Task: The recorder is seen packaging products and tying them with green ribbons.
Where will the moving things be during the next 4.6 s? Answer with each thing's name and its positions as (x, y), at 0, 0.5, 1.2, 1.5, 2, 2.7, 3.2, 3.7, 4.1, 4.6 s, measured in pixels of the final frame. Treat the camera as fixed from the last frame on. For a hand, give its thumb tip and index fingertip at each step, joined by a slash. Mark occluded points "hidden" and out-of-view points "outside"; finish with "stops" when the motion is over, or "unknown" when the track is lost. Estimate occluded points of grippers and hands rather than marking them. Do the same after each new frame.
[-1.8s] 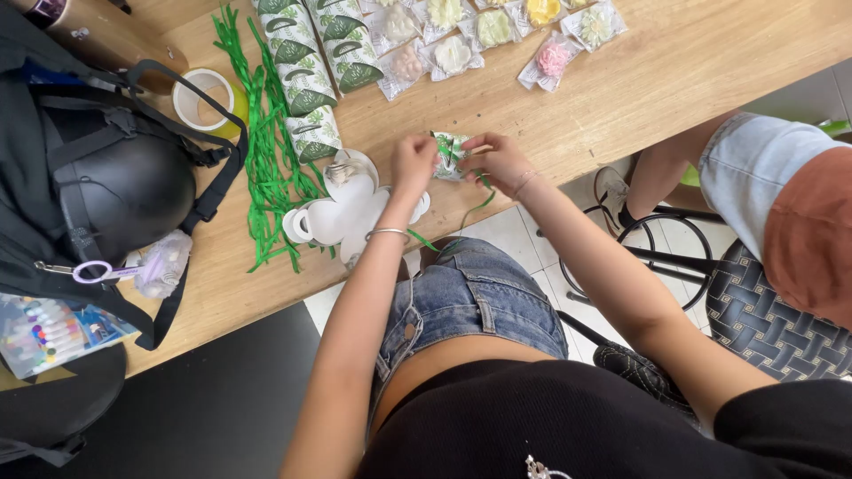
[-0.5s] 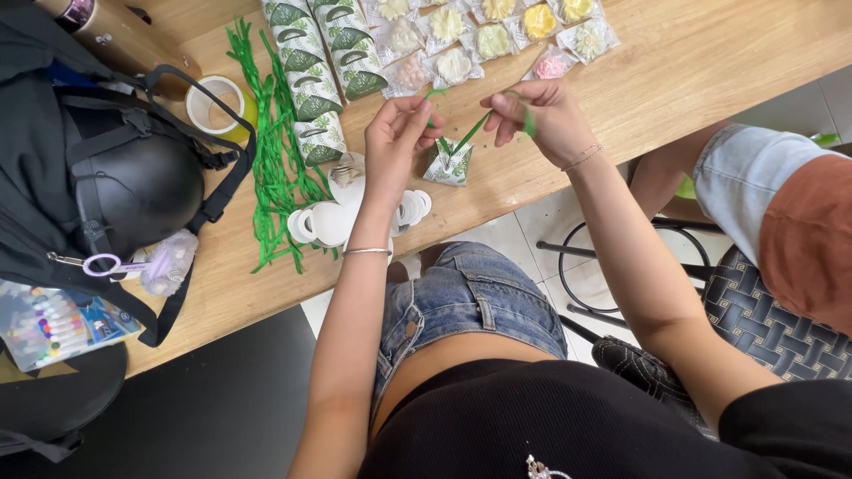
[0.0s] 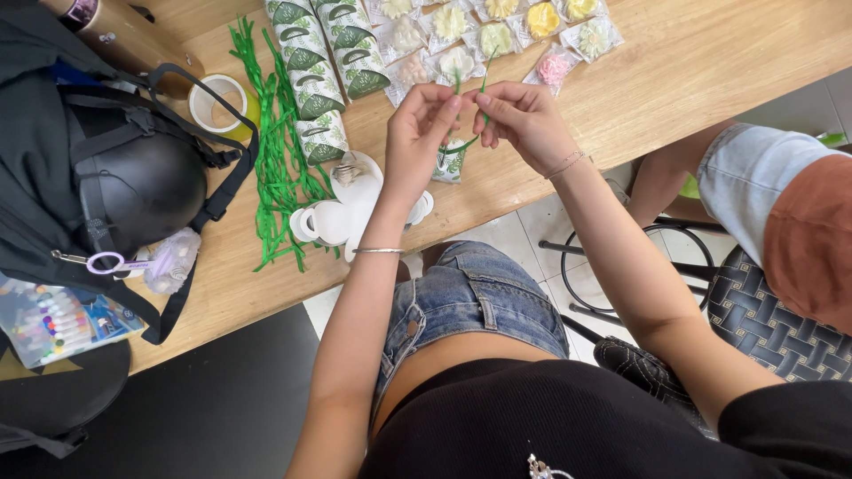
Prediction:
green ribbon: (463, 141) (447, 129) (451, 133) (450, 140) (450, 135) (448, 137) (454, 132) (453, 129) (453, 131) (449, 124)
left hand: (455, 103)/(456, 100) (456, 107)/(455, 101) (455, 134)/(439, 98) (453, 133)/(440, 103) (448, 133)/(428, 109) (450, 131)/(437, 110) (455, 128)/(444, 112) (446, 126)/(433, 110) (450, 125)/(439, 109) (441, 121)/(428, 107)
right hand: (483, 100)/(467, 101) (462, 133)/(465, 129) (466, 135)/(464, 127) (469, 129)/(465, 133) (459, 132)/(460, 131) (464, 131)/(458, 133) (463, 131)/(456, 142) (495, 135)/(497, 149) (467, 127)/(459, 133) (525, 93)/(523, 102)

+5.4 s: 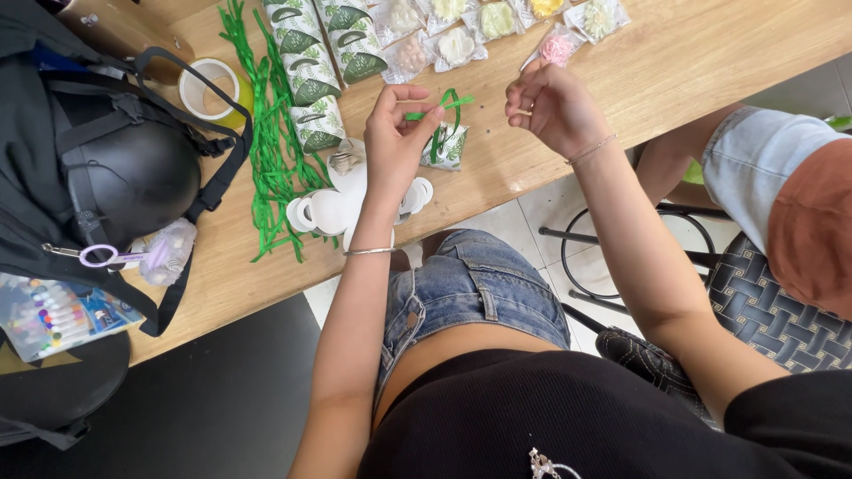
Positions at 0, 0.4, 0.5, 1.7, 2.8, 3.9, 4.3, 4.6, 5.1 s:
green ribbon: (446, 114) (447, 115) (447, 115) (444, 134) (442, 129) (442, 139) (444, 134) (448, 129) (446, 138)
left hand: (440, 110)/(426, 97) (439, 111)/(425, 97) (439, 111)/(425, 97) (349, 138)/(335, 132) (383, 132)/(362, 110) (425, 132)/(433, 132) (441, 132)/(445, 133) (448, 139)/(444, 133) (449, 138)/(444, 136)
right hand: (532, 78)/(528, 81) (557, 57)/(550, 64) (551, 58)/(548, 67) (563, 104)/(559, 114) (508, 122)/(523, 84) (464, 133)/(455, 134) (457, 129)/(452, 125) (458, 135)/(455, 123) (455, 140)/(451, 131)

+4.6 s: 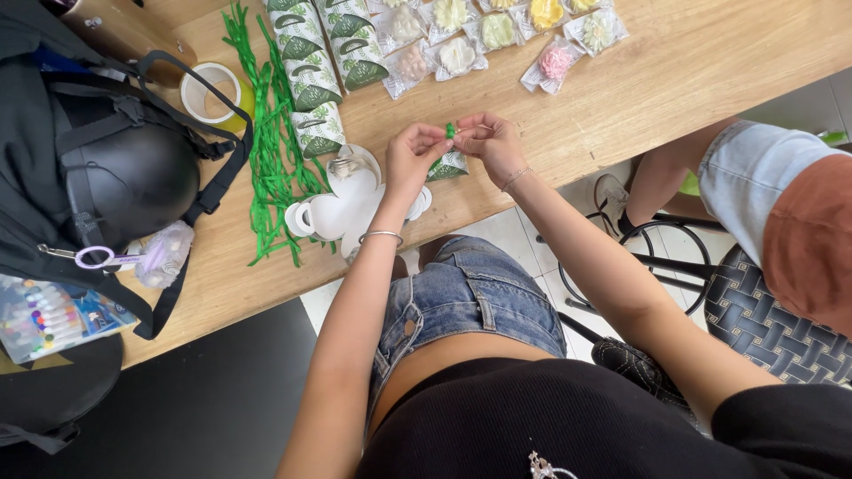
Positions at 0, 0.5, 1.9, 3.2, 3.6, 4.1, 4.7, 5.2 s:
green ribbon: (450, 133) (448, 142) (447, 145) (456, 158) (454, 152) stops

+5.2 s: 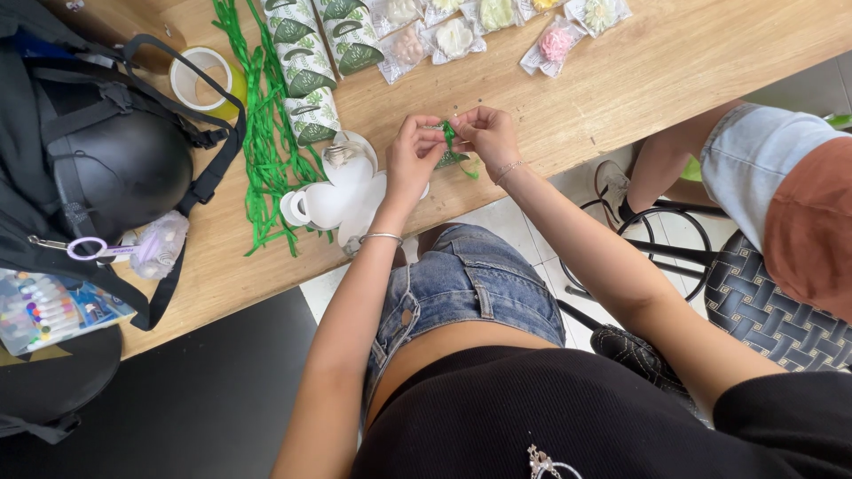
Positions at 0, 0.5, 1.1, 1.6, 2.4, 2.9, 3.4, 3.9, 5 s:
green and white gift box: (449, 149) (446, 150) (444, 148) (444, 145) (440, 141) (437, 146) (438, 150) (436, 157) (541, 94)
green ribbon: (449, 138) (447, 139) (446, 137) (443, 133) (438, 133) (441, 133) (441, 143) (437, 134) (540, 85)
left hand: (443, 145)/(437, 123) (442, 141)/(433, 123) (439, 140)/(422, 124) (428, 142)/(415, 127) (419, 142)/(407, 132) (419, 130)/(414, 118) (426, 125)/(419, 116) (427, 125)/(424, 118) (417, 157)/(410, 148)
right hand: (454, 120)/(456, 125) (449, 122)/(452, 127) (454, 119)/(457, 126) (472, 111)/(472, 119) (475, 114)/(479, 116) (445, 149)/(448, 138) (453, 135)/(458, 126) (446, 150)/(455, 147) (556, 96)/(558, 80)

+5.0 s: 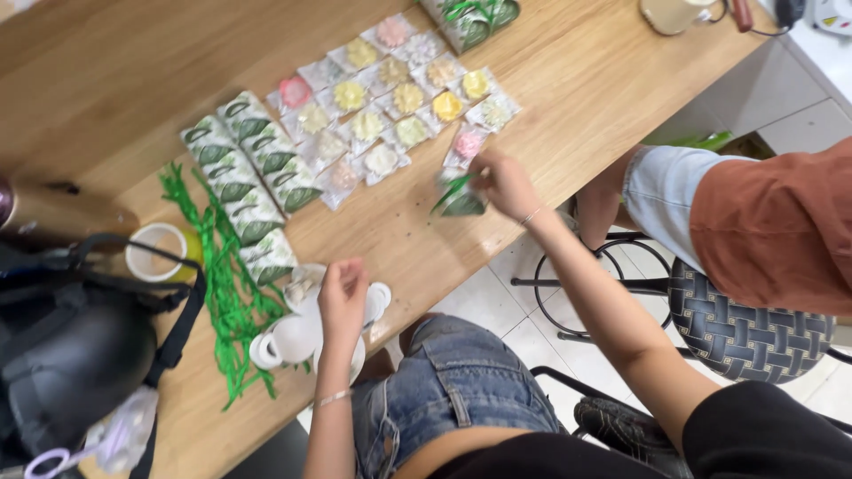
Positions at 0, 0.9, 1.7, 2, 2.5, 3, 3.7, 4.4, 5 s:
green and white gift box: (459, 196) (497, 42) (500, 46) (492, 49) stops
green ribbon: (457, 188) (503, 37) (512, 32) (495, 39) stops
green and white gift box: (268, 258) (268, 258) (268, 258) (268, 258) (268, 258) (276, 241) (387, 225) stops
green ribbon: hidden hidden hidden hidden hidden hidden (231, 296) (364, 225) (405, 209)
left hand: (365, 273)/(356, 266) (376, 300)/(375, 295) (381, 278)/(379, 274) (359, 295)/(357, 287) (312, 338)/(306, 329) (289, 359)/(282, 351) (254, 288)/(251, 288) (367, 291)/(360, 295) (401, 293)/(395, 293)
right hand: (476, 188)/(473, 175) (513, 37)/(507, 24) (515, 56)/(511, 19) (421, 188)/(412, 164) (321, 249)/(307, 234) (280, 225)/(275, 226) (399, 213)/(393, 197) (365, 171)/(348, 168) (405, 127)/(399, 118)

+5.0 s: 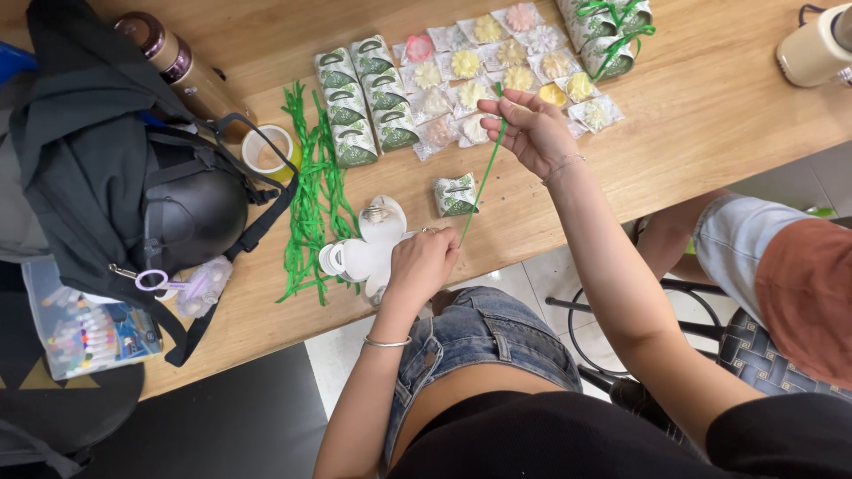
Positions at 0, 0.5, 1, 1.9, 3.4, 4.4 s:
green and white gift box: (455, 194) (455, 194) (463, 212) (461, 214) (454, 206) (454, 206)
green ribbon: (485, 176) (494, 174) (476, 219) (462, 205) (473, 174) (456, 169)
left hand: (456, 249)/(450, 248) (456, 220)/(450, 213) (461, 209)/(454, 206) (460, 207)/(457, 212) (469, 178)/(467, 170) (463, 182)/(450, 155)
right hand: (509, 102)/(504, 94) (513, 111)/(508, 110) (478, 201)/(477, 197) (474, 213)/(474, 195) (479, 165)/(474, 176) (465, 183)/(454, 160)

